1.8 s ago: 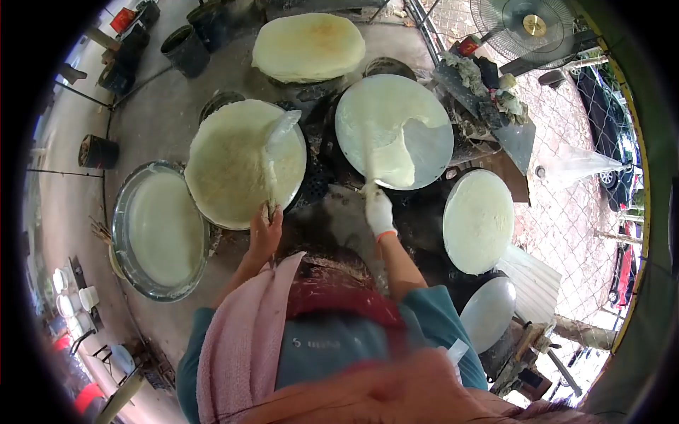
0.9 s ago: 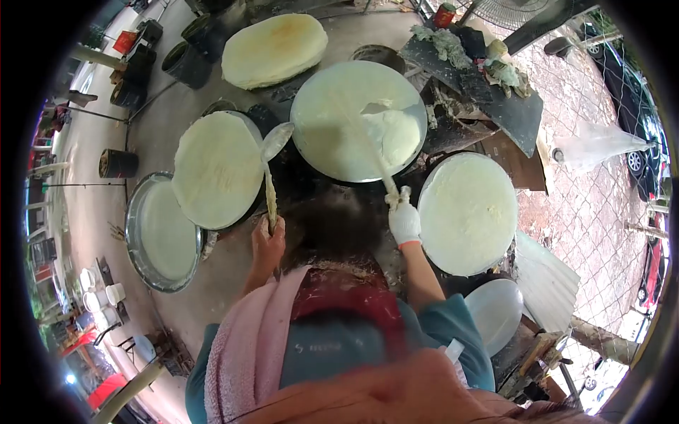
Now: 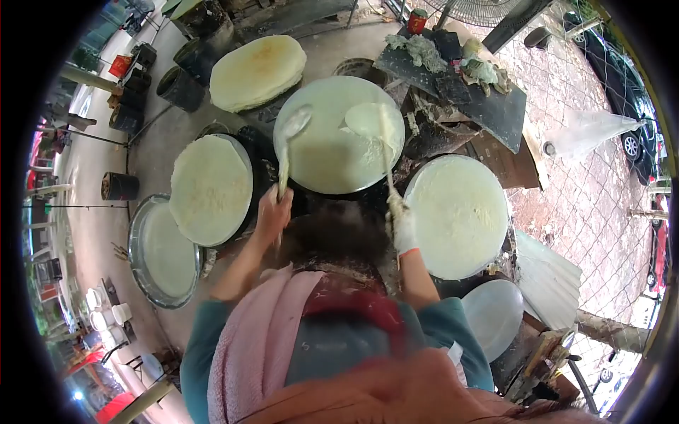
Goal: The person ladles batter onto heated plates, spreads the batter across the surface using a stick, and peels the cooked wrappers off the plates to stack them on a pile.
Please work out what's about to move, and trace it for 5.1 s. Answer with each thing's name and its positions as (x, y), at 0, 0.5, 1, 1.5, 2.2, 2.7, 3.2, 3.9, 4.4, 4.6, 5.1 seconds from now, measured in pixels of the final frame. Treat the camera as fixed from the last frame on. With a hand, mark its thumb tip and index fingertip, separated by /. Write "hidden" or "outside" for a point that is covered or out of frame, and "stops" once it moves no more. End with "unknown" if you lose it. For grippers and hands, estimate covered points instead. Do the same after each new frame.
long-handled metal ladle: (284, 164) (329, 130) (305, 162) (192, 197) (131, 287) (130, 251) (137, 207) (198, 176) (125, 219) (82, 245) (62, 260)
flat wooden spreading stick: (388, 178) (359, 178) (339, 173) (360, 172) (164, 137) (132, 57) (205, 109) (222, 144) (198, 183) (201, 198) (200, 178)
thin round pale wrapper: (210, 190) (210, 190) (210, 190) (210, 190) (204, 189) (215, 65) (254, 72) stops
left hand: (289, 198)/(287, 197) (334, 138)/(329, 143) (309, 157)/(308, 160) (187, 209)/(192, 209) (134, 297)/(136, 292) (132, 266)/(134, 260) (138, 219)/(146, 215) (204, 192)/(199, 193) (135, 232)/(139, 233) (86, 256)/(86, 251) (62, 280)/(65, 281)
right hand: (395, 196)/(387, 197) (358, 208)/(357, 206) (349, 199)/(346, 209) (368, 196)/(366, 200) (194, 164)/(193, 151) (162, 53)/(165, 40) (231, 91)/(227, 87) (245, 168)/(248, 148) (207, 204)/(210, 198) (211, 217)/(215, 219) (215, 185)/(218, 185)

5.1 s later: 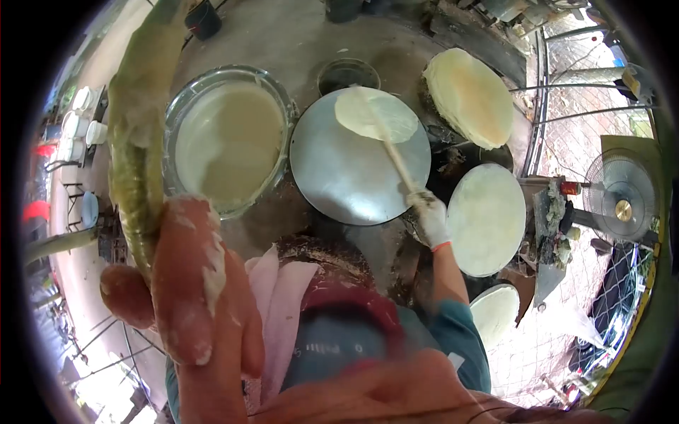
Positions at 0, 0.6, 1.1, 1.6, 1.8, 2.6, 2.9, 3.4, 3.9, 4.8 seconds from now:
long-handled metal ladle: (138, 148) (212, 171) (244, 201) (285, 154) (286, 173) (197, 200) (193, 213) (226, 233) (239, 229) (319, 178)
flat wooden spreading stick: (397, 161) (379, 161) (373, 166) (403, 145) (375, 169) (316, 176) (330, 204) (361, 222) (402, 181) (419, 203)
left hand: (96, 265)/(159, 327) (197, 205)/(228, 201) (252, 210)/(257, 218) (281, 179)/(273, 178) (279, 201)/(274, 198) (204, 228)/(203, 223) (203, 240)/(202, 234) (238, 253)/(239, 255) (253, 255)/(252, 255) (326, 194)/(322, 203)
right hand: (414, 192)/(410, 190) (407, 194)/(402, 188) (418, 194)/(412, 185) (430, 176)/(426, 163) (408, 192)/(402, 183) (303, 205)/(303, 206) (325, 226)/(318, 233) (374, 250)/(379, 249) (418, 225)/(430, 211) (424, 234)/(417, 230)

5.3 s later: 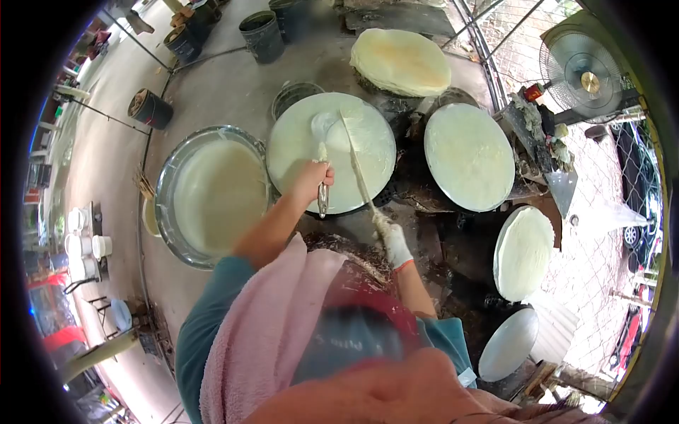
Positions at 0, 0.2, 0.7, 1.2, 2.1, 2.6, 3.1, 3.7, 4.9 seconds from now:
long-handled metal ladle: (323, 159) (320, 172) (295, 135) (502, 247) (553, 223) (557, 253) (520, 362) (481, 381) (228, 227)
flat wooden spreading stick: (360, 178) (345, 191) (360, 185) (528, 317) (569, 283) (544, 403) outside outside (300, 264)
thin round pale wrapper: (524, 253) (524, 253) (524, 253) (524, 253) (518, 249) (477, 351) outside stops
left hand: (330, 162)/(331, 172) (329, 173)/(328, 175) (284, 136)/(289, 141) (489, 246)/(494, 259) (548, 220)/(546, 232) (556, 247)/(551, 256) (520, 357)/(516, 366) (472, 381)/(473, 389) (231, 230)/(229, 235)
right hand: (377, 219)/(372, 221) (354, 223)/(348, 225) (372, 235)/(372, 230) (521, 310)/(526, 310) (555, 283)/(559, 284) (523, 402)/(523, 401) outside outside (306, 313)/(315, 299)

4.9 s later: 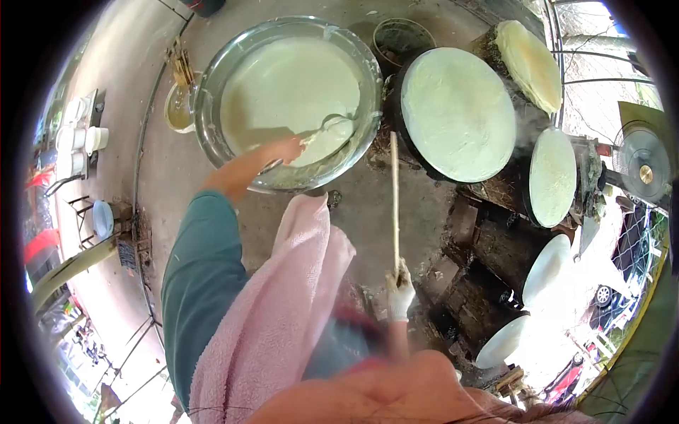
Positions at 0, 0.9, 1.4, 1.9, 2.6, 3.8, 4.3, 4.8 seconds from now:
long-handled metal ladle: (302, 143) (233, 179) (517, 221) (576, 305) (585, 270) (575, 259) (567, 259) (566, 247)
flat wooden spreading stick: (396, 217) (457, 250) (495, 284) (524, 325) (556, 299) (559, 299) (557, 286) (553, 287)
left hand: (306, 149)/(299, 154) (229, 172)/(249, 186) (511, 218)/(504, 235) (574, 307)/(568, 310) (577, 276)/(577, 272) (569, 266)/(566, 267) (561, 267)/(558, 269) (562, 254)/(560, 249)
right hand: (389, 274)/(402, 261) (422, 300)/(428, 286) (467, 313)/(474, 306) (506, 335)/(507, 333) (550, 304)/(547, 300) (549, 314)/(548, 310) (547, 308)/(544, 304) (545, 313)/(543, 309)

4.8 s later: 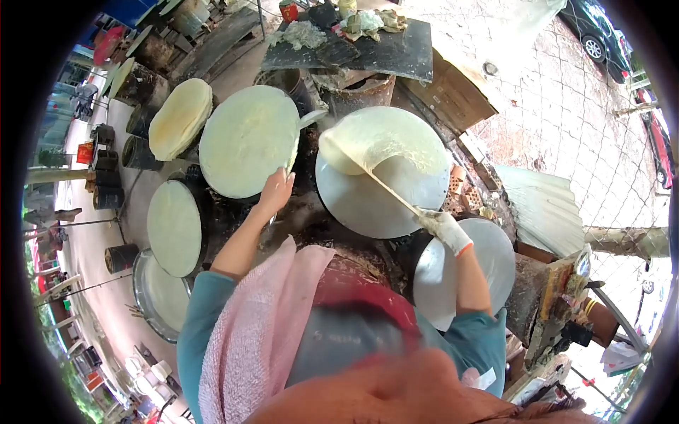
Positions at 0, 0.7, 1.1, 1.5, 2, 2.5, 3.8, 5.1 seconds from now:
long-handled metal ladle: (291, 161) (306, 220) (234, 167) (227, 183) (243, 205) (264, 229) (307, 224) (325, 183)
flat wooden spreading stick: (382, 184) (394, 231) (318, 171) (321, 200) (363, 213) (415, 204) (408, 236) (362, 224)
left hand: (294, 174)/(285, 176) (292, 235)/(288, 229) (229, 192)/(230, 192) (226, 210)/(226, 205) (244, 227)/(242, 232) (270, 249)/(271, 255) (308, 245)/(308, 252) (329, 191)/(325, 198)
right hand: (420, 220)/(418, 217) (387, 260)/(383, 257) (305, 186)/(308, 189) (314, 218)/(318, 220) (361, 254)/(364, 256) (410, 247)/(413, 247) (400, 268)/(393, 268) (341, 254)/(348, 248)

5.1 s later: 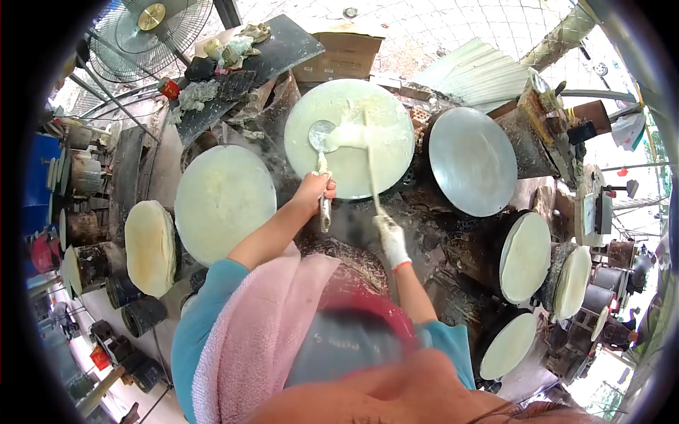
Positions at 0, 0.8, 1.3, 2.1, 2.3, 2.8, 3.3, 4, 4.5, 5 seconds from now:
long-handled metal ladle: (321, 170) (314, 127) (512, 158) (448, 129) (439, 133) (438, 150) (436, 170) (426, 171) (437, 179) (444, 187)
flat wooden spreading stick: (372, 182) (349, 204) (527, 195) (504, 180) (511, 183) (507, 169) (492, 169) (488, 165) (484, 177) (489, 191)
left hand: (329, 174)/(332, 180) (310, 132)/(320, 145) (513, 159)/(512, 169) (447, 149)/(444, 146) (439, 153)/(437, 156) (442, 169)/(441, 174) (444, 189)/(442, 194) (431, 185)/(423, 191) (433, 197)/(426, 196) (440, 207)/(431, 199)
right hand: (378, 217)/(378, 210) (377, 224)/(377, 215) (515, 230)/(521, 226) (501, 198)/(495, 204) (510, 207)/(509, 204) (517, 193)/(510, 193) (513, 196)/(505, 193) (513, 179)/(507, 179) (509, 196)/(502, 193) (481, 210)/(476, 213)

